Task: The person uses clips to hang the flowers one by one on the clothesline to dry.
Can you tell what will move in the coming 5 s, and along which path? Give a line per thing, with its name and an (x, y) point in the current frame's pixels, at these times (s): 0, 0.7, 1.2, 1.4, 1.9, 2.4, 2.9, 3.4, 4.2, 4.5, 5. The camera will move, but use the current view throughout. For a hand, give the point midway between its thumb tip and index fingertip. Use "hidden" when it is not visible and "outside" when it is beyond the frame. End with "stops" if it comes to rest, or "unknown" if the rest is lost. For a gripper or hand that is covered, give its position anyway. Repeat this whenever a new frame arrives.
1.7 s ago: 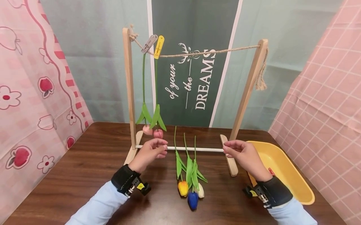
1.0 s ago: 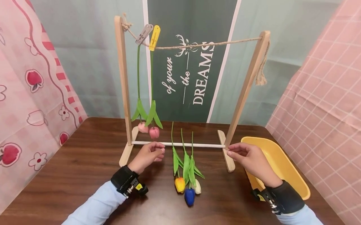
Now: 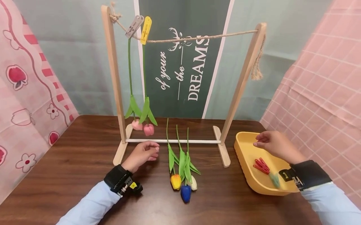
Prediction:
red clothespin: (263, 164) (263, 164) (264, 164) (263, 164) (263, 163) (263, 160) (262, 152) (254, 143) (234, 139) (224, 139) (219, 142)
right hand: (260, 145) (264, 159) (263, 163) (263, 162) (263, 162) (262, 157) (263, 150) (257, 143) (234, 136) (226, 137) (220, 139)

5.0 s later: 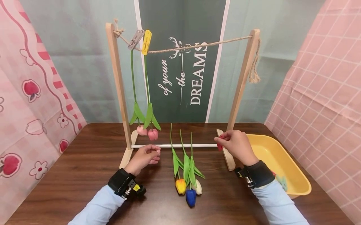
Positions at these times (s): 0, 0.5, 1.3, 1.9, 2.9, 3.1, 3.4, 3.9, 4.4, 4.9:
red clothespin: (220, 144) (216, 143) (213, 144) (213, 145) (212, 146) stops
yellow-orange tulip: (175, 159) (175, 159) (175, 159) (175, 159) (175, 159) (173, 159) (170, 158) (169, 156) (169, 153) (168, 150)
left hand: (162, 152) (163, 151) (169, 151) (174, 151) (179, 152) (177, 152) (173, 149) (172, 148) (173, 146) (171, 144)
right hand: (222, 142) (218, 140) (215, 142) (214, 142) stops

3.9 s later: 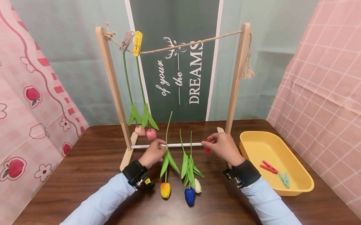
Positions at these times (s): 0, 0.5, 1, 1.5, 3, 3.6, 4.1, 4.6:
red clothespin: (208, 148) (208, 147) (207, 147) (206, 143) (191, 99) (181, 74) (168, 53) hidden
yellow-orange tulip: (168, 156) (167, 154) (165, 151) (162, 144) (160, 118) (160, 113) (160, 112) hidden
left hand: (170, 149) (170, 147) (168, 145) (166, 139) (164, 116) (164, 111) (164, 109) unknown
right hand: (209, 145) (209, 145) (209, 143) (208, 139) (194, 94) (184, 66) (172, 39) unknown

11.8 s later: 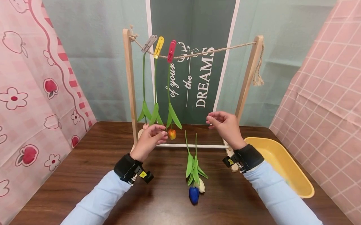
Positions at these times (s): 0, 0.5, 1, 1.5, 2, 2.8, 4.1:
left hand: (168, 131) (166, 135) (168, 139) (170, 143) (172, 149) (173, 152) (172, 153)
right hand: (212, 117) (213, 123) (215, 130) (216, 134) (220, 138) (227, 141) (262, 145)

